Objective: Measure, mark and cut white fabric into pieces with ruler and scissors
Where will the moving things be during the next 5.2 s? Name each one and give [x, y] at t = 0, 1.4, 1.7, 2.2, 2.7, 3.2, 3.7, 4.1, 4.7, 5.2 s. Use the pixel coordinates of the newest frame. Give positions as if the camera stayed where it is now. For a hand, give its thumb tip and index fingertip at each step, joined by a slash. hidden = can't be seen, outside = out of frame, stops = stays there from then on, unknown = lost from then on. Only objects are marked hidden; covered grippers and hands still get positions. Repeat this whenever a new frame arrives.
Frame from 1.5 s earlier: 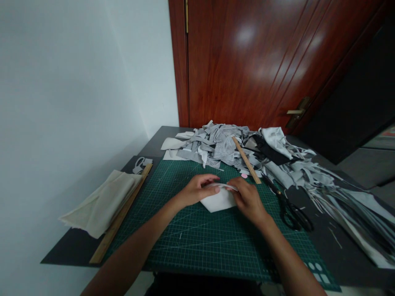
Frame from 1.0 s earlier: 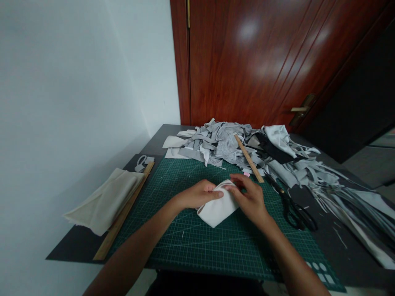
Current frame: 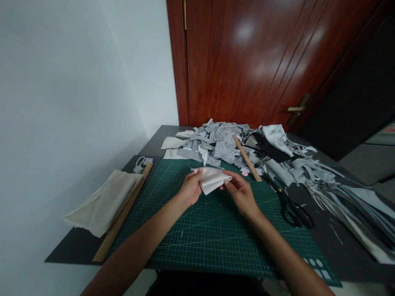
folded white fabric piece: [212, 179] [219, 183] [215, 183] [195, 169] [165, 166] [142, 163] [142, 162] [139, 160] [143, 161] [143, 161]
left hand: [204, 166]/[205, 171] [209, 172]/[213, 175] [208, 172]/[205, 175] [188, 159]/[188, 163] unknown
right hand: [224, 180]/[223, 172] [223, 182]/[223, 187] [223, 182]/[224, 182] [218, 188]/[221, 180] [209, 194]/[209, 193] [209, 195]/[208, 196] [207, 196]/[207, 197] [207, 196]/[207, 198] [206, 196]/[208, 203] [207, 193]/[209, 198]

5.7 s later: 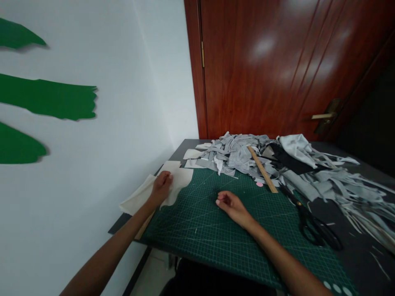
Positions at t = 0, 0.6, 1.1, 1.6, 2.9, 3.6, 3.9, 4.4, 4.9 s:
white fabric rectangle: [176, 183] [222, 191] [220, 198] [222, 197] stops
wooden ruler: [262, 169] [262, 169] [262, 169] [262, 169] [251, 155] [227, 193] [234, 207] [230, 208] [228, 214]
left hand: [171, 176]/[169, 179] [207, 168]/[218, 181] [216, 181]/[218, 186] [210, 181]/[209, 175] [216, 179]/[211, 164] [207, 185]/[207, 181] [212, 202]/[214, 198] [216, 199]/[217, 197] [216, 211]/[218, 195]
right hand: [215, 201]/[217, 198] [229, 188]/[230, 181] [229, 193]/[232, 179] [235, 188]/[232, 185] [263, 177]/[258, 175] [244, 197]/[245, 199] [249, 207]/[252, 210] [249, 216]/[249, 212] [250, 222]/[254, 219]

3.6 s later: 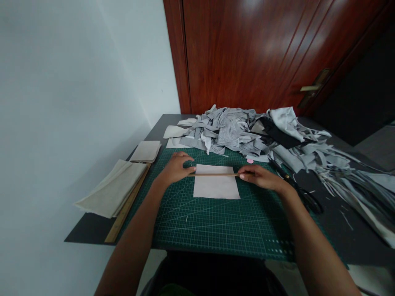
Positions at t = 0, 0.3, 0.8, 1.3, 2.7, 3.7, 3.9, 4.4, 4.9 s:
wooden ruler: [219, 175] [227, 189] [223, 190] [221, 197] stops
left hand: [195, 169]/[195, 164] [203, 187]/[204, 182] [207, 183]/[208, 180] [208, 195]/[209, 178] [208, 196]/[209, 188] [206, 193]/[210, 186] stops
right hand: [239, 178]/[238, 179] [242, 188]/[245, 190] [242, 196]/[242, 192] [244, 202]/[247, 198] [233, 196]/[232, 198] stops

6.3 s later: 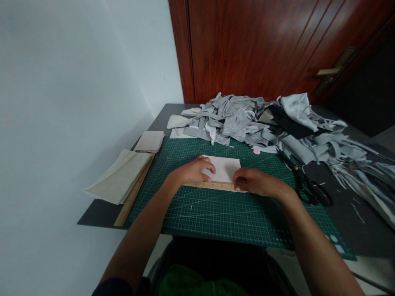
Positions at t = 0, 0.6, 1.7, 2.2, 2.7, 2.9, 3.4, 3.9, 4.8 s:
left hand: [209, 182]/[214, 176] [230, 196]/[230, 188] [230, 193]/[230, 189] [230, 195]/[229, 188] [229, 195]/[228, 187] [229, 190]/[230, 187] [222, 181]/[228, 184] [195, 148]/[197, 148] [230, 177]/[229, 166]

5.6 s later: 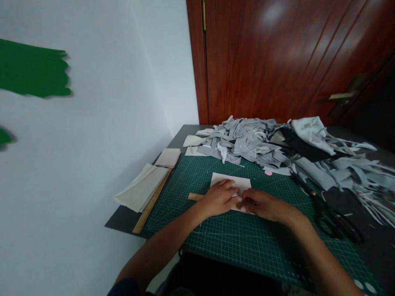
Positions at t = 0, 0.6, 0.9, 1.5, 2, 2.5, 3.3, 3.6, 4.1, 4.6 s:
wooden ruler: [156, 195] [156, 195] [157, 196] [158, 197] [208, 183] [240, 161] [234, 180] stops
left hand: [241, 199]/[239, 195] [171, 212]/[167, 208] unknown
right hand: [243, 209]/[242, 207] [243, 207]/[243, 207] [243, 206]/[242, 205] [243, 207]/[243, 206] [241, 196]/[241, 181] [284, 156]/[280, 156] [257, 184]/[260, 181] [267, 171]/[264, 173] [268, 170]/[266, 169] [251, 199]/[250, 199]

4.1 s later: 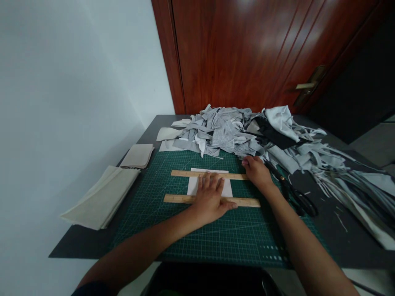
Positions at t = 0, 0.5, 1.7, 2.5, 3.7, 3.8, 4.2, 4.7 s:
left hand: [238, 207]/[226, 181] [226, 194]/[227, 185] [214, 195]/[223, 186] [213, 194]/[221, 187] [218, 195]/[220, 180] stops
right hand: [245, 163]/[243, 161] [230, 195]/[229, 196] [235, 204]/[233, 203] [222, 204]/[218, 209] [219, 207]/[216, 212] stops

